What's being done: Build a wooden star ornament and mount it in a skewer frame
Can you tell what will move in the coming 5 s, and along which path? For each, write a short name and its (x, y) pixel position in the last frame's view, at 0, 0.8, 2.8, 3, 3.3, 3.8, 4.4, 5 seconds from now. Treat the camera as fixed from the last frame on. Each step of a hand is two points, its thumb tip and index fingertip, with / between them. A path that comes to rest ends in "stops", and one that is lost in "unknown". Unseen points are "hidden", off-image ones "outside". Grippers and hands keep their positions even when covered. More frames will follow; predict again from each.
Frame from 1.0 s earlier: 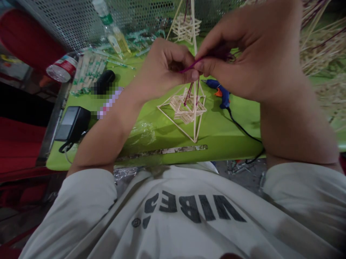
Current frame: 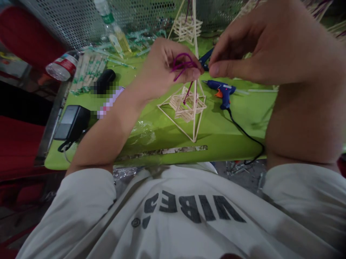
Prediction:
purple yarn: (185, 65) (185, 67) (197, 63) (200, 67) (201, 69) (198, 70) (199, 69) (203, 67)
left hand: (208, 80)/(202, 74) (212, 80)/(195, 77) unknown
right hand: (202, 80)/(207, 70) (200, 68)/(195, 75) (198, 66)/(191, 68) (206, 65)/(207, 69) (203, 53)/(202, 63) (202, 57)/(199, 65) (211, 77)/(221, 91) (212, 70)/(205, 88)

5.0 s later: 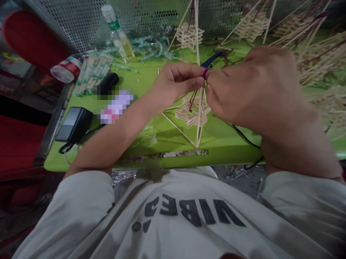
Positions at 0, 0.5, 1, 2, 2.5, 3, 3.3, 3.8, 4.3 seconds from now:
purple yarn: (205, 74) (193, 106) (207, 73) (207, 72) (204, 71) (202, 69) (199, 66) (205, 68) (203, 68)
left hand: (214, 83)/(208, 79) (209, 87)/(200, 92) (215, 71)/(205, 86) (222, 72)/(200, 89) (207, 71)/(199, 81) (208, 72)/(200, 80) (201, 65)/(200, 76) (199, 70)/(199, 77) (201, 76)/(197, 80)
right hand: (214, 78)/(206, 93) (220, 79)/(210, 93) (212, 74)/(203, 75) (213, 83)/(207, 78) (208, 79)/(210, 76) (206, 79)/(205, 70) (206, 81)/(205, 76) (203, 70)/(217, 76) (216, 65)/(225, 74)

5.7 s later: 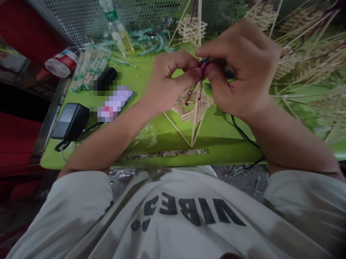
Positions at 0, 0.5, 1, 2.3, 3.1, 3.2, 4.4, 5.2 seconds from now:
purple yarn: (203, 69) (205, 71) (209, 66) (208, 68) (200, 75) (200, 75) (205, 72) (207, 70)
left hand: (205, 72)/(196, 79) (208, 79)/(198, 76) (219, 73)/(203, 74) (203, 81)/(204, 72) unknown
right hand: (203, 74)/(192, 59) (214, 62)/(203, 72) (218, 63)/(208, 69) (202, 80)/(201, 66) (202, 73)/(202, 73) (200, 72)/(206, 72) (225, 49)/(216, 47) (233, 39)/(216, 41)

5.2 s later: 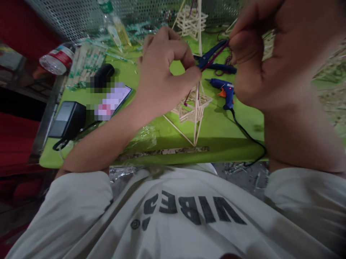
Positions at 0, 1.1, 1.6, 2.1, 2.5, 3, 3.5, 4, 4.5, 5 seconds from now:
purple yarn: (208, 63) (207, 63) (208, 62) (207, 66) (208, 67) (207, 69) (207, 69) (202, 70) (207, 62) (208, 56)
left hand: (183, 71)/(185, 75) (206, 82)/(199, 76) (205, 81)/(205, 81) (191, 77)/(199, 76) (193, 78)/(198, 76) (210, 76)/(200, 75) (200, 77)/(197, 76) (215, 84)/(197, 76) (200, 83)/(202, 75) (201, 78)/(198, 73)
right hand: (236, 26)/(217, 31) (234, 29)/(212, 33) (209, 54)/(204, 28) (205, 92)/(211, 90) (202, 95)/(213, 99) (208, 91)/(225, 93) (207, 90)/(216, 96) (201, 78)/(204, 78) (191, 74)/(213, 69) (196, 67)/(217, 69)

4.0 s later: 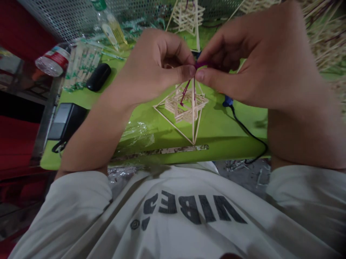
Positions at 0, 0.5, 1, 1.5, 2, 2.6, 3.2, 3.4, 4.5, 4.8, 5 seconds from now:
purple yarn: (198, 66) (202, 58) (203, 50) (202, 57) (202, 55) (202, 53) (201, 54) (201, 57) (196, 53) stops
left hand: (210, 80)/(193, 73) (196, 80)/(198, 71) (197, 74)/(194, 70) (211, 65)/(194, 69) (219, 78)/(195, 71) (219, 75)/(192, 74) (204, 90)/(198, 75) (195, 83)/(198, 76) (200, 79)/(192, 82) (207, 91)/(199, 77) (212, 84)/(202, 75)
right hand: (197, 75)/(200, 75) (186, 71)/(209, 64) (191, 63)/(213, 64) (189, 69)/(216, 64) (196, 55)/(219, 57) (212, 30)/(207, 47) (201, 17)/(211, 42) (199, 53)/(209, 56) (187, 17)/(205, 54) outside/(195, 44) unknown

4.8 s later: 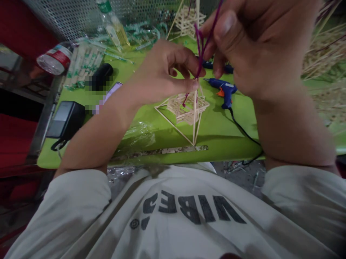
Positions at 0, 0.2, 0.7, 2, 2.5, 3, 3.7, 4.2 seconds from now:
purple yarn: (201, 58) (198, 59) (192, 81) (204, 63) (200, 70) (196, 75) (204, 65) (205, 60)
short wooden stick: hidden hidden (157, 91) (159, 81) (166, 31) (179, 39) (198, 50) (200, 52)
left hand: (208, 93)/(201, 80) (214, 87)/(203, 78) (222, 48)/(200, 57) (165, 76)/(157, 79) (163, 47)/(168, 42) unknown

